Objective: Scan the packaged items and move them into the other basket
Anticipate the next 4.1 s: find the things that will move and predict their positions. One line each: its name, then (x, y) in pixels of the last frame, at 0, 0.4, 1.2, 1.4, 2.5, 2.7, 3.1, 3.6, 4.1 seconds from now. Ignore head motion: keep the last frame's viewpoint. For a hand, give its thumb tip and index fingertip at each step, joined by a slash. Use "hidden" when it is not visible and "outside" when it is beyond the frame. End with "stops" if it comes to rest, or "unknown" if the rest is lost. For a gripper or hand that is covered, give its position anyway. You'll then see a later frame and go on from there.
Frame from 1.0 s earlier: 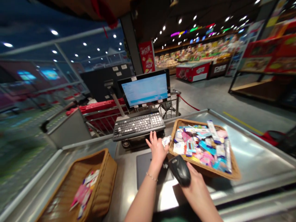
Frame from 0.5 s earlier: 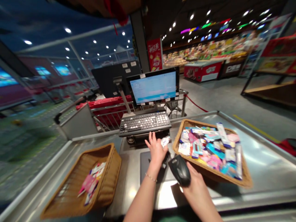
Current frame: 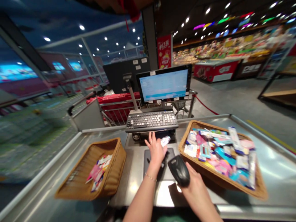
black handheld barcode scanner: (179, 170) (174, 171) (167, 175) (166, 176) (157, 178) (154, 178) (148, 178) (142, 177) (136, 182)
small white packet: (166, 141) (160, 142) (149, 147) (148, 148) (138, 150) (136, 150) (130, 152) (123, 153) (117, 158)
left hand: (164, 145)/(162, 143) (159, 146)/(157, 143) (148, 152)/(146, 148) (147, 153)/(145, 149) (138, 155)/(136, 151) (136, 155)/(133, 151) (129, 157)/(127, 153) (123, 158)/(120, 154) (117, 162)/(114, 158)
right hand: (184, 181)/(177, 166) (177, 180)/(172, 168) (169, 184)/(162, 173) (168, 185)/(163, 173) (160, 186)/(154, 173) (157, 185)/(152, 172) (149, 186)/(146, 174) (142, 186)/(140, 173) (134, 192)/(133, 178)

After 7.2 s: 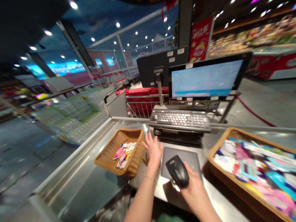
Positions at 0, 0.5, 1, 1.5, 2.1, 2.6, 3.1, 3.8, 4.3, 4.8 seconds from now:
black handheld barcode scanner: (177, 171) (184, 171) (191, 173) (201, 177) (213, 183) (231, 193) (256, 208) (249, 203) (231, 195) (220, 189)
pink snack packet: (240, 152) (240, 152) (240, 152) (240, 152) (240, 152) (240, 152) (240, 152) (237, 150) (219, 148) (207, 147)
left hand: (160, 143)/(157, 137) (167, 142)/(164, 136) unknown
right hand: (180, 179)/(176, 165) (186, 179)/(181, 166) (195, 184)/(188, 169) (206, 190)/(200, 171) (218, 199)/(212, 176) (238, 209)/(232, 184) (259, 221)/(253, 195) (254, 218)/(246, 191) (237, 210)/(230, 187) (225, 205)/(218, 180)

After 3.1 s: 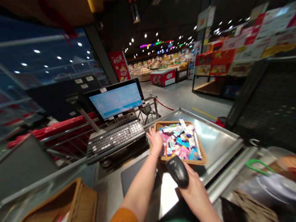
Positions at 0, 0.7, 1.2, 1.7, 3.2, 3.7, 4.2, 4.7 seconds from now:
black handheld barcode scanner: (177, 171) (174, 171) (168, 174) (162, 177) (145, 189) (138, 195) (128, 203) (121, 212)
pink snack packet: (165, 138) (163, 138) (153, 144) (147, 149) (124, 163) (115, 171) (105, 179) (93, 190)
left hand: (158, 134)/(159, 134) (157, 136)/(158, 137) (146, 145)/(148, 147) (139, 153)/(142, 155) (115, 172)/(120, 172) (106, 181)/(111, 180) (93, 192)/(100, 190) (81, 208)/(89, 203)
right hand: (180, 179)/(174, 164) (178, 179)/(171, 164) (173, 182)/(167, 169) (168, 186)/(160, 171) (151, 198)/(142, 183) (143, 203)/(136, 190) (133, 211)/(126, 197) (124, 221)/(118, 206)

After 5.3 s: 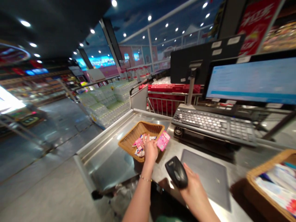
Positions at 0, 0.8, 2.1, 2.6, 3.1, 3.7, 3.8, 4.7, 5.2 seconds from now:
black handheld barcode scanner: (176, 171) (177, 172) (197, 177) (205, 180) (214, 185) (229, 193) (231, 194) (264, 215) outside
left hand: (155, 142)/(157, 144) (153, 141)/(151, 137) (176, 142)/(174, 138) (183, 143)/(182, 138) (191, 145)/(190, 140) (206, 150)/(205, 144) (208, 150)/(207, 145) (253, 173)/(253, 166) outside
right hand: (174, 178)/(174, 167) (180, 179)/(175, 167) (200, 186)/(195, 171) (209, 192)/(203, 174) (219, 198)/(210, 178) (235, 210)/(227, 185) (237, 213)/(229, 187) outside/(262, 204) outside

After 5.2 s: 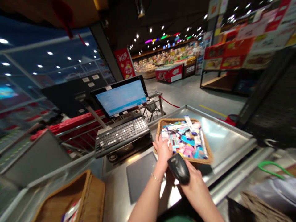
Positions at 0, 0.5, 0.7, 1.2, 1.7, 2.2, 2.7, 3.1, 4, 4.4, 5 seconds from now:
black handheld barcode scanner: (179, 168) (186, 169) (186, 169) (186, 168) (185, 169) (184, 170) (184, 170) (184, 170) (175, 173) (170, 174) (164, 176)
light blue and white packet: (175, 142) hidden hidden hidden hidden hidden hidden hidden (161, 142) (154, 145) (147, 149)
left hand: (171, 146)/(169, 142) (180, 143)/(171, 139) (180, 144)/(170, 139) (179, 147)/(170, 141) (170, 145)/(167, 142) (178, 146)/(170, 139) (171, 145)/(167, 141) (171, 146)/(167, 142) (158, 150)/(155, 145) (152, 152)/(150, 147) (146, 157)/(142, 151)
right hand: (182, 177)/(177, 161) (191, 179)/(185, 162) (191, 179)/(185, 162) (192, 177)/(186, 160) (190, 178)/(184, 162) (188, 179)/(183, 163) (190, 182)/(182, 163) (190, 183)/(182, 163) (180, 183)/(173, 167) (175, 183)/(168, 168) (170, 188)/(162, 171)

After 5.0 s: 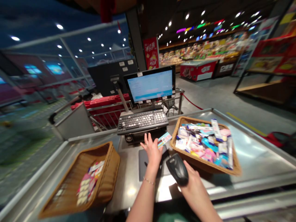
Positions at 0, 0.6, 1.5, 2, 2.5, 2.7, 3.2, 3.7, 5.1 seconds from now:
black handheld barcode scanner: (177, 169) (171, 168) (161, 168) (155, 168) (150, 169) (148, 170) (142, 170) (138, 173) (129, 178)
light blue and white packet: (164, 139) (157, 140) (147, 143) (140, 144) (134, 147) (132, 147) (126, 150) (121, 152) hidden
left hand: (161, 146)/(159, 140) (154, 148)/(152, 142) (144, 150)/(141, 144) (138, 152)/(135, 146) (132, 155)/(129, 148) (130, 156)/(127, 150) (124, 158)/(121, 152) (119, 161)/(116, 155) (106, 166)/(100, 163)
right hand: (182, 181)/(175, 163) (175, 178)/(169, 163) (162, 175)/(159, 164) (156, 174)/(153, 164) (152, 175)/(148, 166) (150, 175)/(146, 166) (144, 177)/(140, 167) (137, 181)/(135, 170) (130, 185)/(126, 176)

